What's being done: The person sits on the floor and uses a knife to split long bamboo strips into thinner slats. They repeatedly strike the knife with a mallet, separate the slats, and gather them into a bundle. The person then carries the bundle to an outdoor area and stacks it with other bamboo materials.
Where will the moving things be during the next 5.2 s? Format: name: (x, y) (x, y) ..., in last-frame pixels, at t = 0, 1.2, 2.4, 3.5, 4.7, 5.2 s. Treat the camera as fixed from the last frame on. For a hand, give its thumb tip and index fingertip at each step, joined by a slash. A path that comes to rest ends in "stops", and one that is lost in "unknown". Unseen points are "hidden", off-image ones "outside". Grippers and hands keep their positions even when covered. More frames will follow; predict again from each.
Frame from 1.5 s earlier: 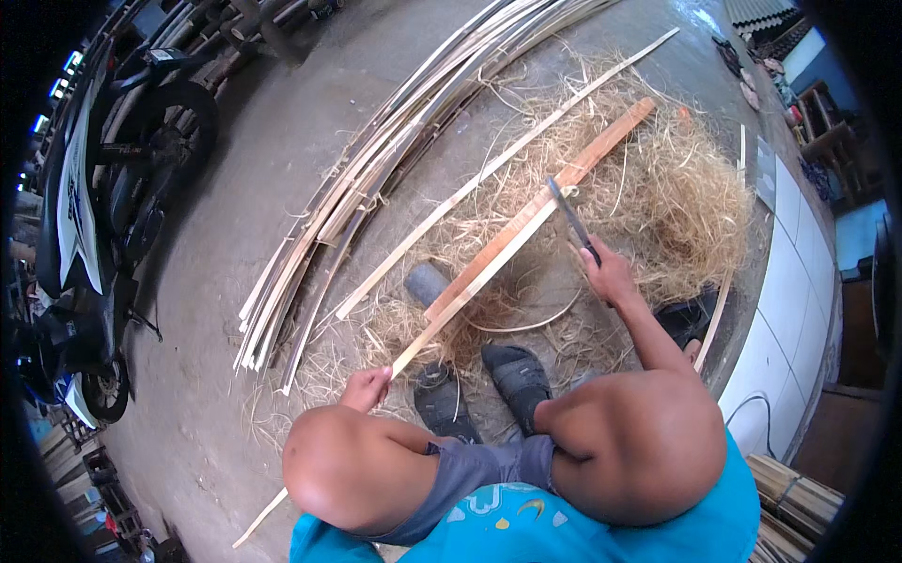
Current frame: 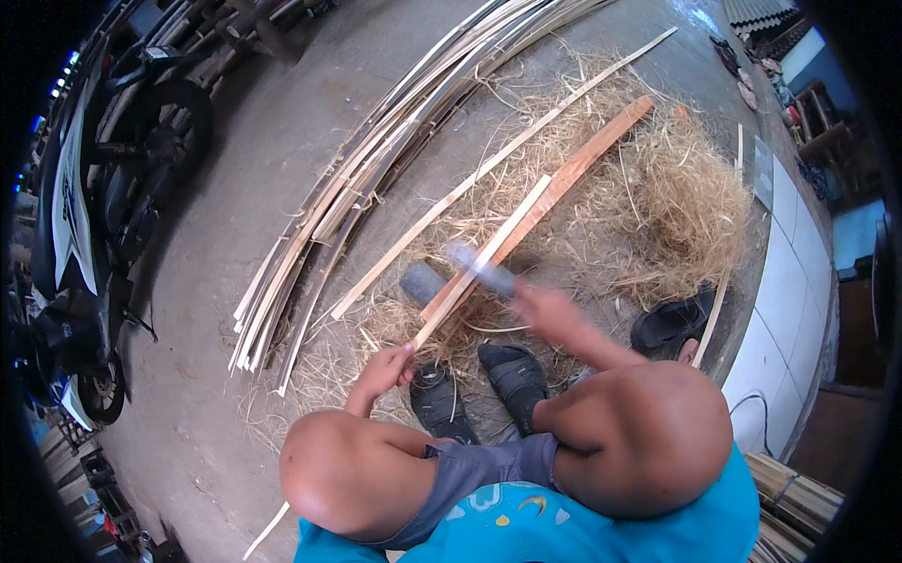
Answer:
knife with black handle: (490, 274) (521, 266) (543, 250) (501, 355) (483, 266) (488, 262)
long pale bamboo strip: (413, 348) (397, 359) (335, 430) stops
long pale bamboo strip: (486, 166) (486, 166) (486, 166) (515, 166) (544, 194) (550, 195)
left hand: (404, 344)/(407, 369) (407, 358)/(398, 348) (282, 387)/(280, 382) (520, 169)/(523, 173) (558, 186)/(548, 196) (560, 186)/(554, 196)
right hand: (518, 302)/(517, 283) (538, 301)/(542, 280) (552, 288)/(560, 269) (507, 366)/(498, 342) (506, 342)/(503, 334) (510, 334)/(509, 323)

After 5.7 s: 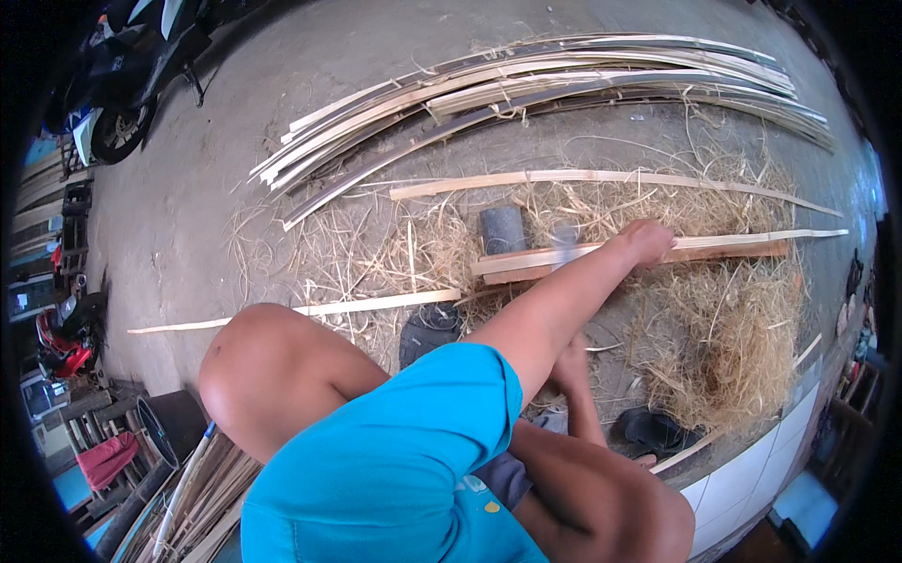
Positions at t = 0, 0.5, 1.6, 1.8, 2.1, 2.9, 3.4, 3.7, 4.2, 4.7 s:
knife with black handle: (567, 248) (525, 265) (573, 278) (649, 286) (712, 321) (653, 280) (626, 277) (723, 303) (703, 298) (522, 284)
long pale bamboo strip: (655, 243) (660, 242) (670, 240) (677, 260) (663, 254) (664, 246) (652, 239) (629, 242) (641, 245) (625, 237)
left hand: (672, 247)/(663, 246) (672, 241)/(663, 243) (462, 270)/(447, 281) (459, 267)/(450, 285) (427, 267)/(422, 276) (455, 268)/(442, 280) (441, 268)/(425, 285) (394, 275)/(382, 284) (441, 273)/(427, 283) (407, 282)/(392, 289)
right hand: (546, 328)/(546, 315) (531, 339)/(535, 324) (568, 331)/(581, 311) (630, 327)/(644, 316) (685, 333)/(689, 336) (636, 318)/(638, 313) (646, 310)/(653, 303) (695, 324)/(693, 324) (684, 329)/(685, 324) (567, 322)/(575, 300)

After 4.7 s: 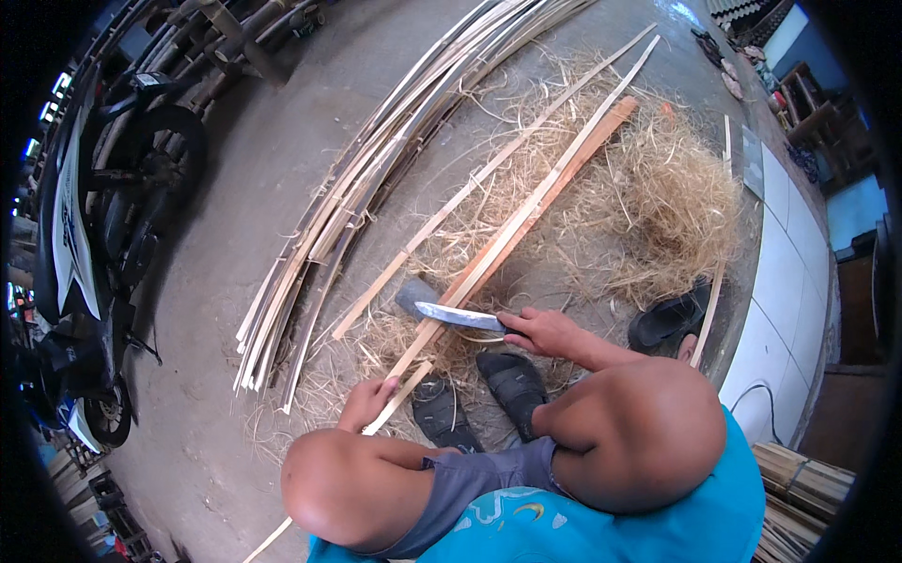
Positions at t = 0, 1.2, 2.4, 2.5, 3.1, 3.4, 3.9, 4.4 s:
knife with black handle: (469, 318) (451, 339) (569, 221) (547, 229) (502, 288) (537, 233) (485, 293) (615, 201)
long pale bamboo strip: (516, 222) (517, 216) (500, 245) (495, 248) (482, 269) (477, 266) (475, 277) (463, 291)
left hand: (394, 381)/(392, 395) (417, 352)/(417, 365) (388, 376)/(390, 392) (391, 374)/(393, 389) (407, 363)/(398, 371) (412, 358)/(412, 380) (392, 384)/(394, 407) (389, 378)/(388, 395)
right hand: (522, 315)/(516, 296) (501, 338)/(503, 324) (567, 264)/(568, 250) (562, 271)/(562, 253) (542, 304)/(542, 293) (560, 274)/(560, 262) (538, 303)/(537, 283) (608, 241)/(611, 235)

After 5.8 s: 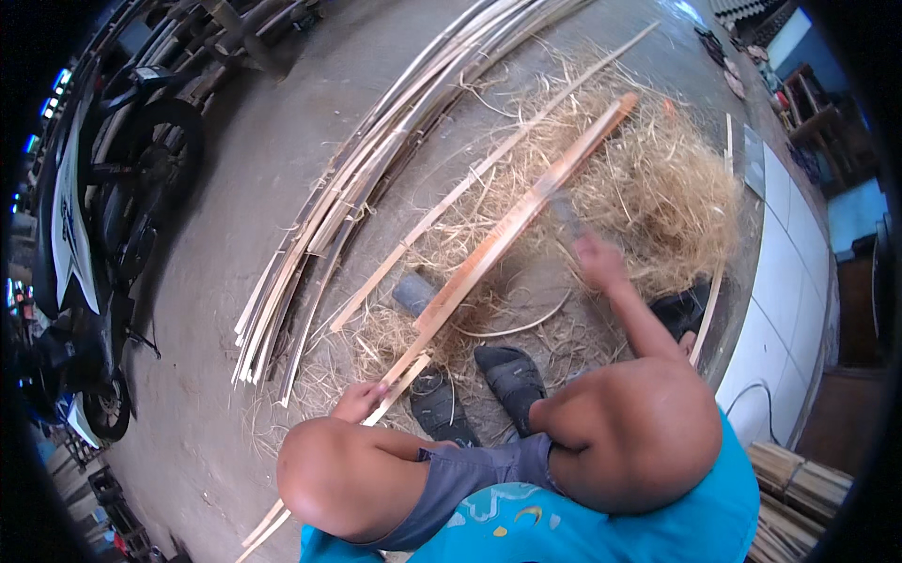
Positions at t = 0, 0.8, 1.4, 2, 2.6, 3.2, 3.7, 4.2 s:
knife with black handle: (567, 214) (471, 298) (487, 286) (460, 308) (562, 219) (459, 322) (459, 317) (527, 243)
long pale bamboo strip: (451, 303) (438, 307) (433, 318) (419, 344) (410, 351) (410, 348) (408, 343) (408, 352)
left hand: (387, 385)/(389, 398) (413, 358)/(406, 358) (384, 383)/(387, 404) (399, 368)/(401, 387) (389, 375)/(389, 394) (410, 356)/(406, 354) (404, 350)/(404, 375) (392, 364)/(394, 383)
right hand: (586, 245)/(590, 240) (521, 312)/(519, 291) (520, 305)/(522, 288) (518, 306)/(515, 285) (562, 261)/(565, 250) (514, 328)/(513, 313) (510, 322)/(511, 306) (550, 275)/(551, 259)

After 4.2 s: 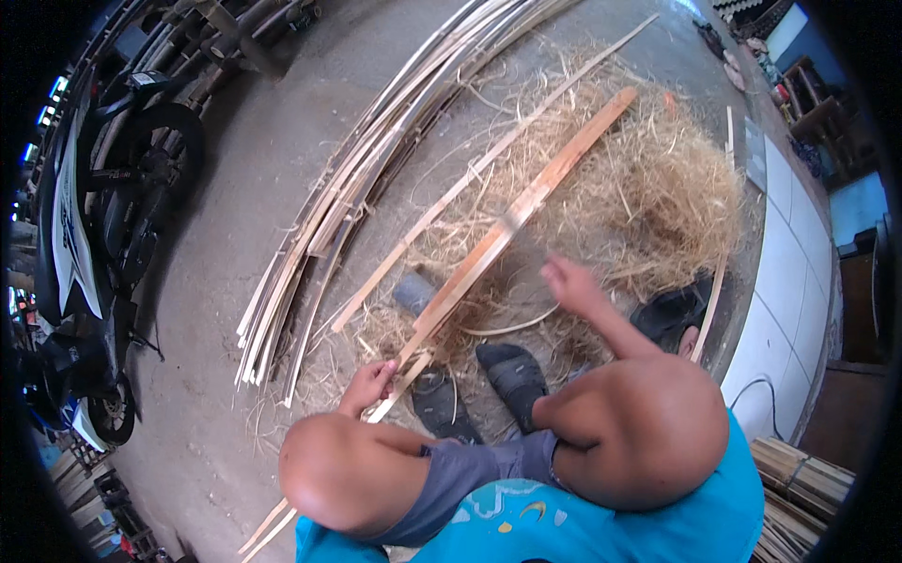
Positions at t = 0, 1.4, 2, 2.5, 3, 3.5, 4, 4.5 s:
knife with black handle: (526, 239) (564, 219) (538, 245) (553, 232) (531, 258) (525, 264) (524, 263) (501, 330)
long pale bamboo strip: (403, 356) (393, 365) (397, 371) (382, 393) (342, 424) stops
long tapered bamboo strip: (478, 169) (478, 169) (478, 169) (478, 169) (478, 169) (534, 109) (432, 105) (524, 217)
left hand: (393, 365)/(395, 384) (387, 377)/(385, 376) (395, 361)/(399, 392) (361, 397)/(368, 420) (284, 357)/(278, 341) (418, 243)/(413, 231) (404, 142)/(395, 146) (530, 218)/(519, 227)
right hand: (549, 272)/(551, 256) (570, 258)/(576, 243) (544, 281)/(549, 267) (553, 273)/(557, 257) (531, 292)/(541, 280) (528, 305)/(544, 287) (525, 311)/(539, 290) (513, 355)/(506, 351)

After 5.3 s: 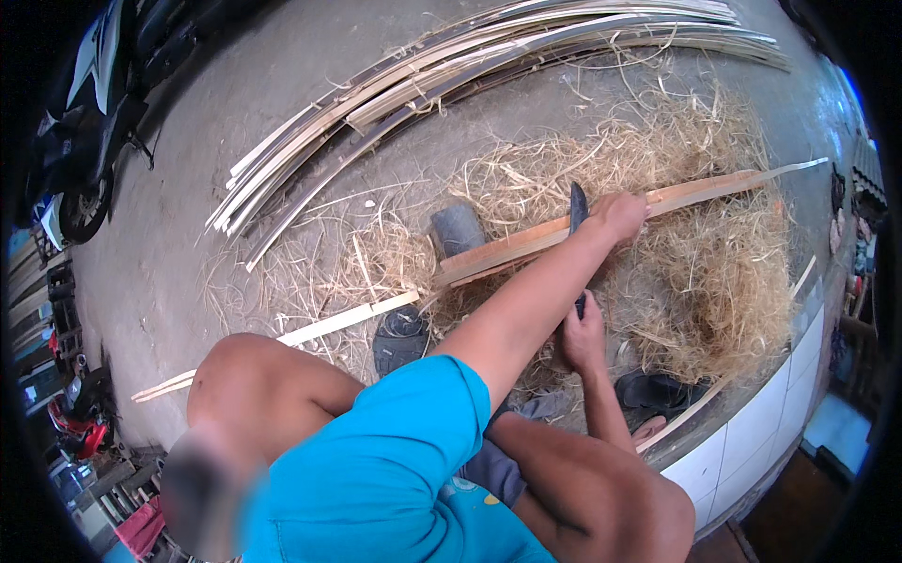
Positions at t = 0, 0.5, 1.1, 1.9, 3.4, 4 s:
knife with black handle: (578, 225) (505, 268) (432, 292) (589, 246) (483, 273) (645, 250)
long tapered bamboo strip: (627, 214) (624, 213) (618, 211) (616, 227) (583, 237) (564, 246)
left hand: (647, 211)/(639, 214) (648, 205)/(637, 211) (623, 205)/(619, 206) (424, 273)/(416, 288) (373, 289)/(364, 302) (335, 297)/(327, 313)
right hand: (564, 302)/(563, 297) (530, 325)/(532, 315) (482, 358)/(483, 341) (560, 303)/(569, 290) (605, 272)/(615, 259) (613, 289)/(623, 280)

